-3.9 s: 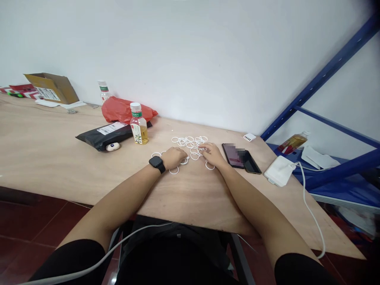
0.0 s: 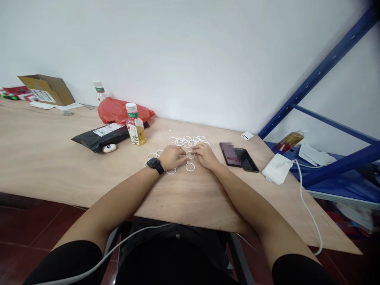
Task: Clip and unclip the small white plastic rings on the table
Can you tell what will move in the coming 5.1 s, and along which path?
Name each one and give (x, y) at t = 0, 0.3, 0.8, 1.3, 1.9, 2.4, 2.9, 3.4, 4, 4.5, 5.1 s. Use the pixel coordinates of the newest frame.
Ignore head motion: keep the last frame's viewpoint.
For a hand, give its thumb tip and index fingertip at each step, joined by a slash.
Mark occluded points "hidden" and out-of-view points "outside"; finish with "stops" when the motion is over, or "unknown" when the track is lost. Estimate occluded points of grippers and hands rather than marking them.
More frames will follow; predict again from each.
white plastic ring: hidden hidden hidden (199, 151) (198, 151) (190, 149) (190, 151) (188, 157) stops
left hand: (189, 158)/(186, 156) (188, 160)/(186, 156) (188, 155)/(189, 151) (182, 155)/(181, 156) (185, 156)/(179, 157) (185, 149)/(187, 146) (187, 150)/(187, 151) (186, 155)/(183, 156) (186, 156)/(184, 156) (190, 158)/(191, 151) (189, 160)/(188, 156)
right hand: (196, 153)/(190, 154) (196, 153)/(191, 151) (190, 151)/(189, 152) (198, 149)/(196, 148) (201, 150)/(200, 149) (191, 153)/(188, 153) (201, 148)/(201, 146) (200, 149)/(198, 147) (198, 151)/(196, 150) (190, 154)/(188, 154) (205, 149)/(204, 145)

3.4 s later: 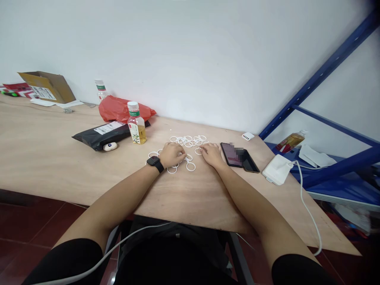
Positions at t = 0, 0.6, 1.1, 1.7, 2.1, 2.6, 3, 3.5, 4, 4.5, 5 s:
white plastic ring: hidden hidden hidden hidden (176, 164) (176, 164) (176, 164) (176, 166) (179, 179) stops
left hand: (187, 154)/(184, 155) (187, 155)/(185, 155) (191, 157)/(192, 150) (190, 160)/(189, 156) (187, 148)/(189, 145) (190, 154)/(190, 155) (184, 148)/(184, 148) (186, 154)/(185, 157) (184, 150)/(185, 148) (181, 152)/(180, 151) (182, 150)/(183, 146)
right hand: (201, 149)/(199, 147) (199, 151)/(197, 150) (191, 153)/(189, 153) (206, 149)/(205, 145) (197, 150)/(194, 149) (191, 155)/(189, 155) (199, 151)/(193, 147) (196, 152)/(193, 151) (197, 150)/(196, 150) (196, 152)/(195, 153) (191, 153)/(189, 150)

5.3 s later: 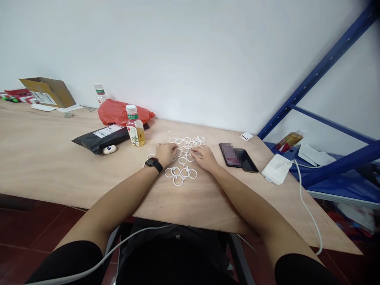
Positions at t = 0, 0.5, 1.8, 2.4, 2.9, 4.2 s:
left hand: (177, 149)/(178, 149) (187, 154)/(190, 153) (182, 155)/(183, 156) (184, 157)/(183, 157) (178, 145)/(177, 145) (188, 156)/(188, 157)

